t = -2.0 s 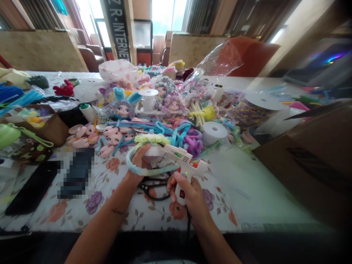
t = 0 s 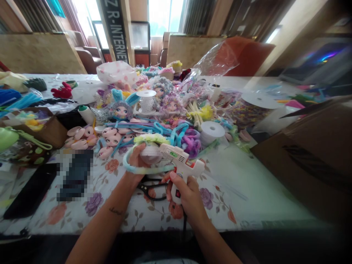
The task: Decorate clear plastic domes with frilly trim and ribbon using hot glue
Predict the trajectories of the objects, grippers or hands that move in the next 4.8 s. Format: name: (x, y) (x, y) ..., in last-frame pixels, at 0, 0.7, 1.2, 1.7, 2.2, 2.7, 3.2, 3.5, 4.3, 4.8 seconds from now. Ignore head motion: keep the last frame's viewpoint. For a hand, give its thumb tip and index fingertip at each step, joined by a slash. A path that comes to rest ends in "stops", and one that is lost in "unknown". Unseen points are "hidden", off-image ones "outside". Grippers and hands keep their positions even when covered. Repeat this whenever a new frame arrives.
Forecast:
left hand: (145, 142)/(147, 138) (142, 141)/(147, 137) (144, 142)/(150, 138) (143, 142)/(150, 137) (140, 142)/(149, 137) (139, 141)/(148, 137) (138, 141)/(148, 137) (139, 141)/(148, 136) (136, 140)/(146, 134) (140, 141)/(149, 137)
right hand: (170, 170)/(164, 182) (175, 169)/(169, 180) (170, 169)/(164, 181) (172, 170)/(168, 184) (174, 169)/(170, 184) (173, 168)/(167, 177) (171, 169)/(162, 179) (173, 168)/(165, 181) (172, 169)/(163, 171) (167, 171)/(160, 184)

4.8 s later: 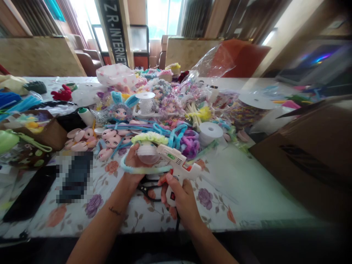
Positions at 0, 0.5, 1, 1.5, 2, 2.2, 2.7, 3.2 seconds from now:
right hand: (166, 171)/(159, 185) (169, 171)/(163, 187) (171, 171)/(166, 187) (171, 170)/(164, 180) (170, 171)/(162, 179) (169, 171)/(160, 182) (171, 171)/(165, 187) (170, 170)/(163, 180)

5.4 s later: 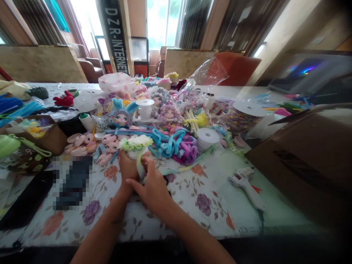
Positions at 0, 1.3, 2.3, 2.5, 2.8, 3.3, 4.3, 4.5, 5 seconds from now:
clear plastic dome with frilly trim and pastel loop: (136, 150) (151, 153) (153, 156) (153, 156) (151, 157) (150, 157) stops
left hand: (145, 153)/(131, 144) (152, 158)/(146, 144) (151, 157)/(151, 147) (148, 154)/(153, 148) (148, 154)/(151, 147) (149, 154)/(147, 147) (150, 155)/(148, 148) (151, 155)/(149, 146) (146, 154)/(146, 146)
right hand: (130, 179)/(141, 160) (154, 159)/(153, 158) (159, 159)/(158, 162) (159, 159)/(159, 162) (157, 159)/(158, 163) (157, 160)/(157, 165) (158, 159)/(158, 163) (158, 156)/(161, 162) (155, 158)/(157, 161)

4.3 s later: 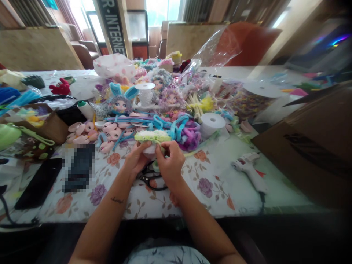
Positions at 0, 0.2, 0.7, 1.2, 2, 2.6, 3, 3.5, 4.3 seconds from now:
left hand: (152, 141)/(150, 134) (152, 141)/(150, 132) (147, 140)/(147, 132) (146, 140)/(146, 132) (142, 138)/(144, 131) (143, 140)/(144, 130) (146, 142)/(148, 131) (144, 139)/(145, 132) (146, 137)/(150, 135)

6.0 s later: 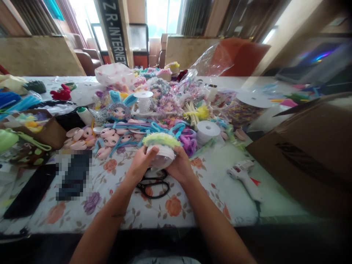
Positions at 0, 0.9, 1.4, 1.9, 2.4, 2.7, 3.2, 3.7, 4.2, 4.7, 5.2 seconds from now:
left hand: (157, 147)/(157, 146) (157, 154)/(156, 146) (166, 160)/(171, 149) (172, 167)/(180, 158) (168, 160)/(166, 145) (169, 161)/(172, 147) (170, 166)/(181, 153) (172, 165)/(174, 151) (166, 159)/(166, 144) (169, 162)/(170, 148) (159, 155)/(158, 144)
right hand: (171, 146)/(161, 144) (174, 149)/(171, 145) (171, 149)/(168, 148) (174, 149)/(170, 150) (173, 150)/(171, 147) (172, 150)/(171, 149) (171, 151)/(174, 152) (172, 149)/(171, 149) (171, 149)/(170, 148) (170, 150)/(170, 149) (173, 147)/(170, 145)

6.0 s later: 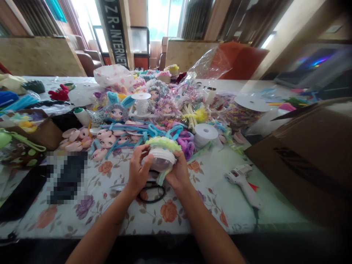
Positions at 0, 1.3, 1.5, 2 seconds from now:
left hand: (151, 154)/(150, 146) (168, 174)/(174, 163) (159, 162)/(158, 149) (169, 169)/(169, 152)

